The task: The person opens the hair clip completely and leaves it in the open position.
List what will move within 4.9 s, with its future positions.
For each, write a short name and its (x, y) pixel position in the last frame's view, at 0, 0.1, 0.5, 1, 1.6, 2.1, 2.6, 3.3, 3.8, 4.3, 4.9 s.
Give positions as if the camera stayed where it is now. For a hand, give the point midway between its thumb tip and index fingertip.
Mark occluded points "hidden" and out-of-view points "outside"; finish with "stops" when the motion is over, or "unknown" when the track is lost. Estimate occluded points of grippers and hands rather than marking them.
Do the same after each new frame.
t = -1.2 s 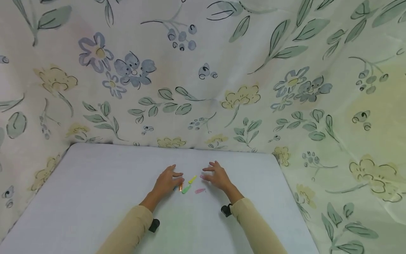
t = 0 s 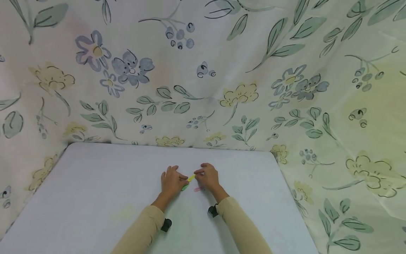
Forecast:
yellow hair clip: (192, 178) (192, 177) (192, 178) (191, 178) (191, 178) (190, 175) (190, 171) stops
left hand: (187, 181) (187, 181) (187, 182) (187, 181) (185, 180) (184, 176) stops

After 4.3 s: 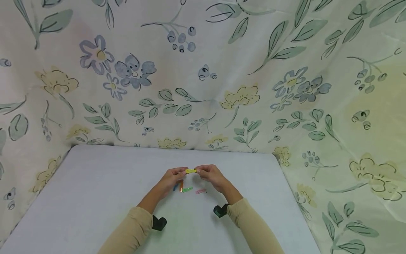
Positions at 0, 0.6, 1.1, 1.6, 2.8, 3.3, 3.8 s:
yellow hair clip: (190, 171) (192, 173) (191, 177) (191, 180) stops
left hand: (187, 173) (187, 175) (186, 179) (184, 180) (181, 191) stops
right hand: (195, 172) (196, 174) (195, 177) (195, 179) (192, 187) stops

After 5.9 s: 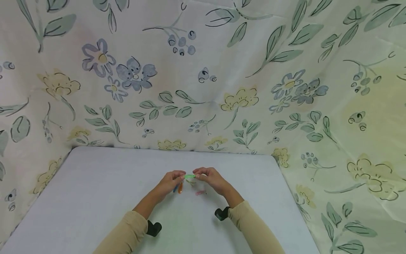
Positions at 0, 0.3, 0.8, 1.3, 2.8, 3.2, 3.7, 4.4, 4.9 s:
green hair clip: (190, 176) (190, 176) (191, 176) (190, 176) (190, 185) (189, 189) (189, 191) stops
left hand: (184, 179) (184, 178) (185, 178) (185, 178) (184, 186) (183, 189) (183, 193) stops
right hand: (195, 178) (195, 178) (196, 177) (195, 177) (195, 184) (193, 189) (193, 192) (190, 187) (187, 187)

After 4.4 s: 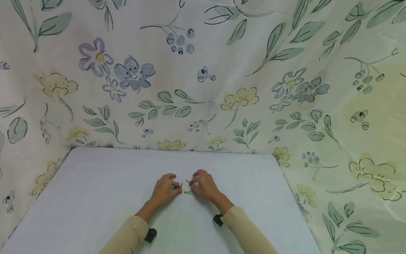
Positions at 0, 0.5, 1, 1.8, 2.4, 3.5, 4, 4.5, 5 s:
orange hair clip: (181, 187) (185, 188) (185, 188) (186, 185) (187, 181) (187, 182) (187, 185) stops
left hand: (180, 191) (180, 192) (180, 191) (181, 185) (181, 181) (182, 182) (182, 185) (182, 186) (181, 189)

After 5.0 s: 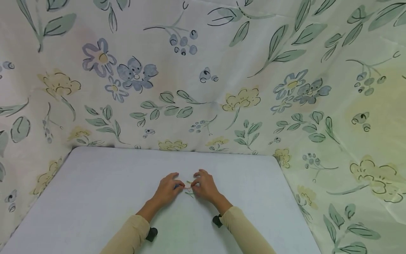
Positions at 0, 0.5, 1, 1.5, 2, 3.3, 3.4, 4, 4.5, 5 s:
blue hair clip: hidden (177, 186) (179, 186) (181, 185) (181, 187) (185, 179) (185, 179) (185, 180) (185, 179) (182, 182)
left hand: (182, 189) (175, 190) (175, 191) (176, 189) (176, 190) (179, 182) stops
right hand: (192, 188) (189, 186) (185, 186) (185, 186) (184, 187) (189, 180) (189, 180) (188, 181) (189, 179) (186, 183)

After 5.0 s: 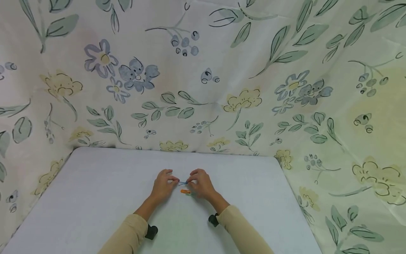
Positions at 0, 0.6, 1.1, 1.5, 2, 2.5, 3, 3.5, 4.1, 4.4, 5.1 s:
pink hair clip: (202, 195) (202, 195) (202, 195) (202, 195) (202, 195) (202, 195) (203, 194) (203, 194) (202, 192) (202, 191) (201, 182)
left hand: (177, 182) (177, 187) (177, 188) (177, 187) (178, 185) (193, 194) (197, 198) (199, 198) (198, 195) (197, 192) (195, 182)
right hand: (187, 184) (187, 186) (187, 187) (187, 187) (197, 184) (208, 191) (207, 194) (207, 194) (206, 193) (206, 191) (204, 183)

